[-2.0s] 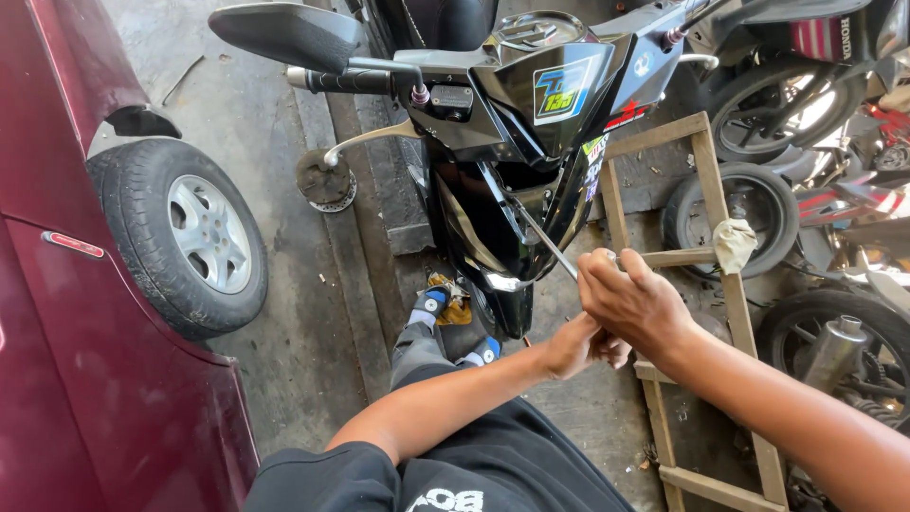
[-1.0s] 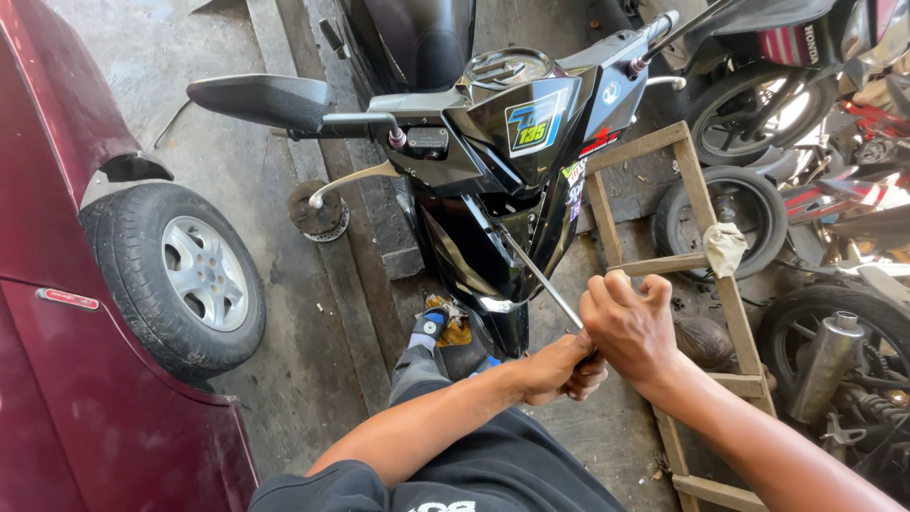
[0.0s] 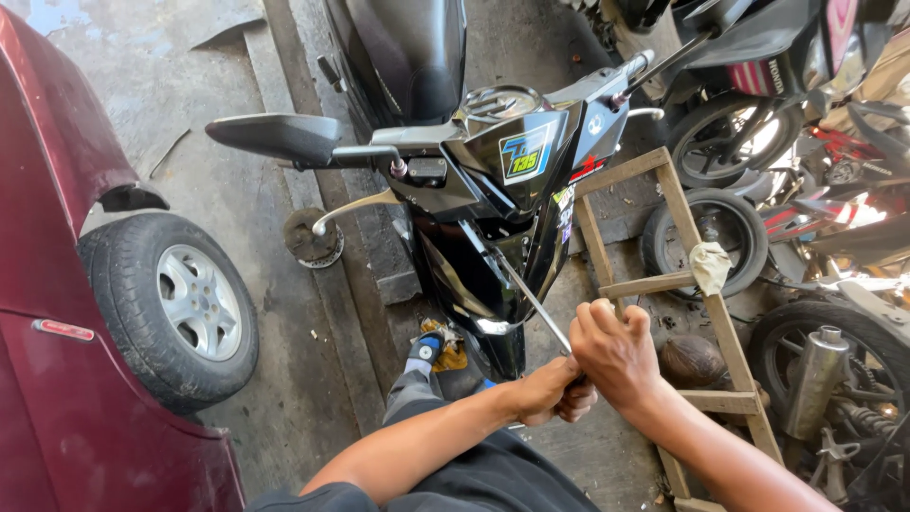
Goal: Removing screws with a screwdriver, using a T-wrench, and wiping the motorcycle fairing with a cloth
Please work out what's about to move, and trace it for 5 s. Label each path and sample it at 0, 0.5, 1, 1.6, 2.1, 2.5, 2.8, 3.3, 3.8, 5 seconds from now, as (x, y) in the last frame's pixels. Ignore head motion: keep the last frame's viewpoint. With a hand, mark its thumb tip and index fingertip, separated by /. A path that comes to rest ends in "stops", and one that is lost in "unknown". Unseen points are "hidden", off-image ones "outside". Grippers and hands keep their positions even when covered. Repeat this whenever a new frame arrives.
metal T-wrench: (547, 319) (553, 323) (553, 322) (553, 323) (559, 320) (552, 312) (551, 302) (572, 295) stops
left hand: (580, 343)/(567, 388) (584, 339)/(568, 386) (587, 341)/(567, 387) (590, 344)/(569, 387) (561, 303)/(575, 329) (531, 275)/(549, 286) (544, 280)/(554, 295) (561, 267)/(571, 281) (563, 265)/(576, 281) (597, 304)/(585, 350)
right hand: (597, 321)/(591, 336) (599, 326)/(594, 338) (602, 325)/(595, 339) (600, 325)/(598, 341) (587, 309)/(585, 300) (557, 353)/(564, 323) (588, 357)/(580, 338) (596, 333)/(594, 329) (603, 324)/(593, 306) (592, 321)/(600, 321)

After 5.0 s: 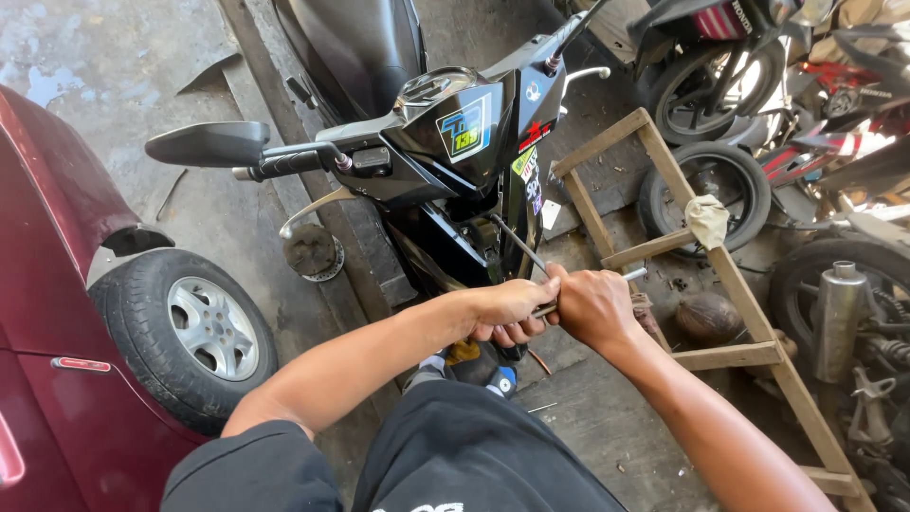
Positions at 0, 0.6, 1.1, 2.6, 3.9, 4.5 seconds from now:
metal T-wrench: (539, 265) (537, 263) (533, 283) (512, 300) (504, 290) (505, 285)
left hand: (556, 273)/(552, 320) (558, 268)/(548, 321) (548, 315)/(541, 342) (539, 366)/(523, 372) (529, 322)/(518, 357) (520, 314)/(513, 349)
right hand: (558, 290)/(566, 289) (558, 290)/(555, 287) (550, 315)/(564, 309) (520, 324)/(540, 338) (520, 318)/(533, 323) (517, 308)/(532, 313)

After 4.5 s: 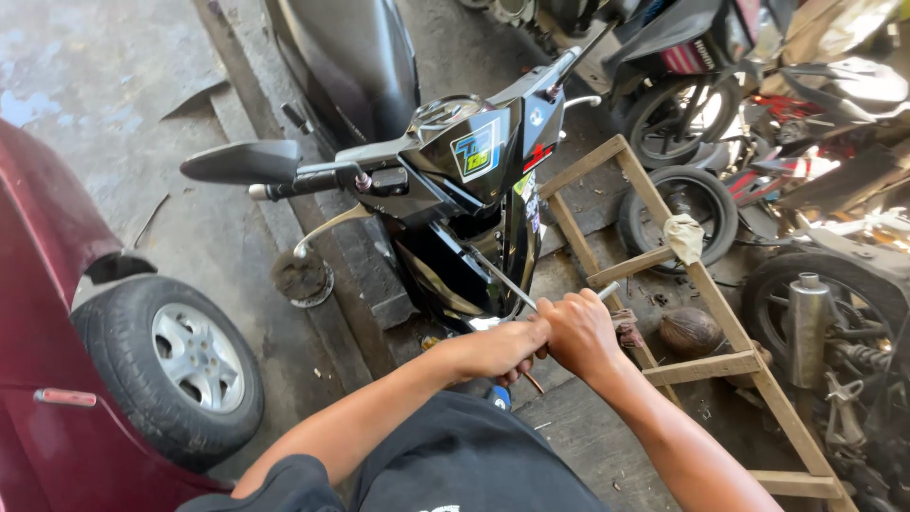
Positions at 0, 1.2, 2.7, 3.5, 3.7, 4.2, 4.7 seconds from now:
metal T-wrench: (523, 296) (621, 363) (524, 340) stops
yellow patterned cloth: (431, 343) (431, 343) (469, 327) (526, 374) (563, 394) (590, 474) outside
left hand: (544, 321)/(537, 355) (569, 393)/(573, 387) (422, 381)/(418, 383) (471, 375)/(475, 383) (497, 416)/(503, 429) (545, 480)/(549, 474) outside
right hand: (537, 316)/(551, 321) (630, 419)/(619, 430) (520, 392)/(517, 392) (472, 396)/(470, 413) (503, 419)/(506, 411) (544, 476)/(539, 464) outside/(583, 508)

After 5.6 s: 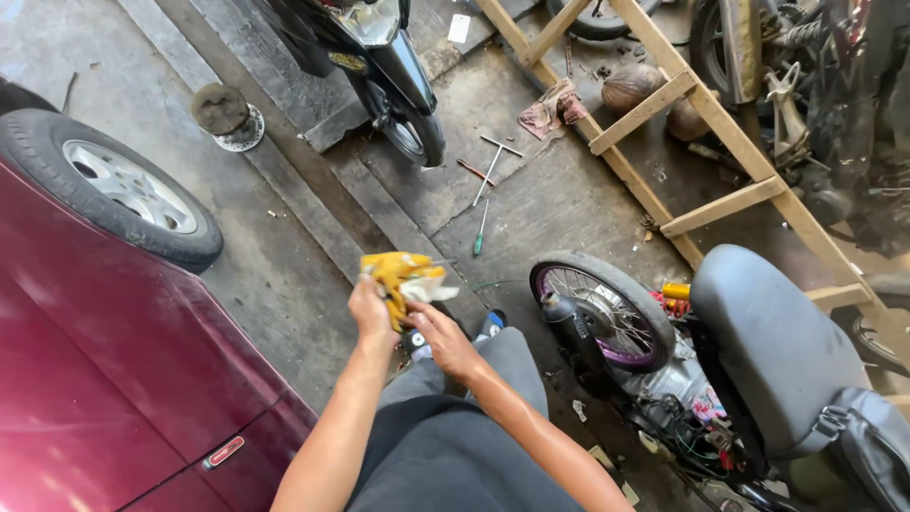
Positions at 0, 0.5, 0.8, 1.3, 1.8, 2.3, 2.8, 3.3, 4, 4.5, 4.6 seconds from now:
yellow patterned cloth: (402, 282) (465, 278) (490, 273) (443, 272) (451, 264) (410, 289) (384, 300) (418, 312) (487, 381) (392, 302) (381, 289)
left hand: (365, 275)/(378, 275) (431, 295)/(464, 283) (419, 298)/(429, 291) (427, 270)/(429, 267) (433, 268)/(455, 273) (352, 282)/(378, 284) (378, 307)/(375, 304) (415, 316)/(409, 308) (501, 373)/(497, 372) (401, 301)/(407, 293) (384, 290)/(394, 282)
right hand: (415, 316)/(404, 301) (477, 282)/(484, 266) (509, 264)/(498, 269) (437, 310)/(435, 312) (452, 283)/(477, 260) (399, 327)/(408, 296) (397, 339)/(403, 320) (412, 354)/(412, 336) (499, 393)/(505, 388) (433, 365)/(430, 360) (424, 350)/(418, 348)

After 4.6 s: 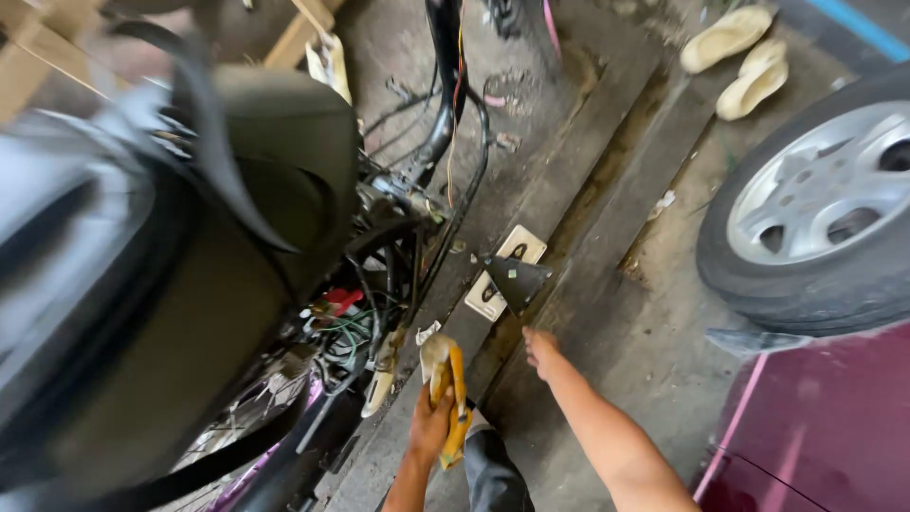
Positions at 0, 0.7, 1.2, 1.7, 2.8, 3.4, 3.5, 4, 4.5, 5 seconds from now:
yellow patterned cloth: (449, 398) (394, 504) (428, 432) (487, 474) outside outside outside outside outside outside
black fairing panel with license plate: (512, 277) (476, 355) (487, 390) (695, 350) hidden hidden hidden hidden hidden hidden
left hand: (449, 394)/(438, 380) (385, 499)/(381, 493) (429, 416)/(412, 404) (472, 457)/(483, 460) outside unknown
right hand: (526, 328)/(525, 336) (490, 379)/(490, 385) (493, 423)/(498, 421) (649, 402)/(657, 383) outside outside outside outside outside outside

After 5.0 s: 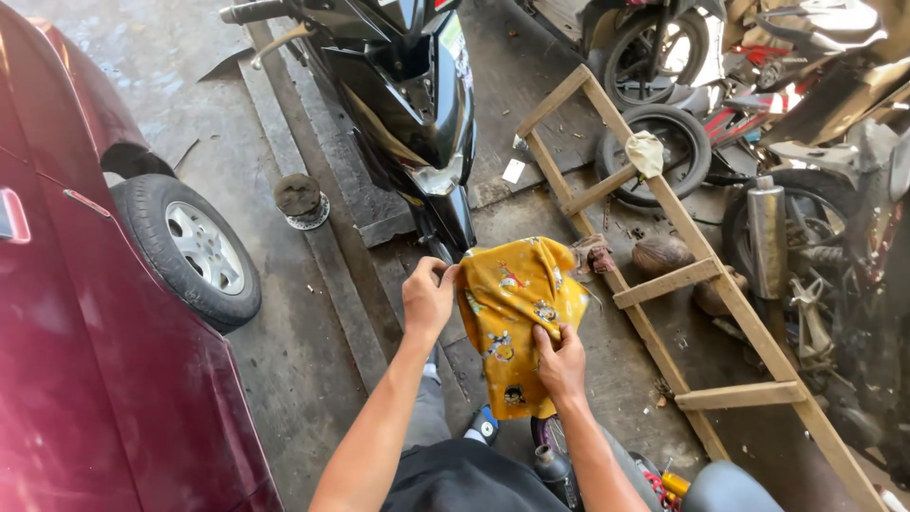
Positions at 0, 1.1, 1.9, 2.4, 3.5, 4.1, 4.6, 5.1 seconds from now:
yellow patterned cloth: (520, 316) (472, 197) (495, 202) (444, 198) (479, 183) (498, 195) (485, 195) (437, 170)
black fairing panel with license plate: hidden hidden hidden (445, 148) (450, 141) (472, 152) (498, 229) hidden
left hand: (458, 269)/(447, 272) (469, 202)/(469, 178) (499, 163)/(488, 167) (393, 168)/(380, 171) (406, 178)/(399, 188) (444, 189)/(437, 198) (418, 218)/(423, 239) (372, 184)/(379, 209)
right hand: (536, 328)/(542, 329) (487, 214)/(516, 185) (497, 175)/(499, 165) (504, 207)/(501, 202) (540, 172)/(577, 161) (577, 167)/(554, 169) (529, 207)/(522, 192) (483, 146)/(475, 146)

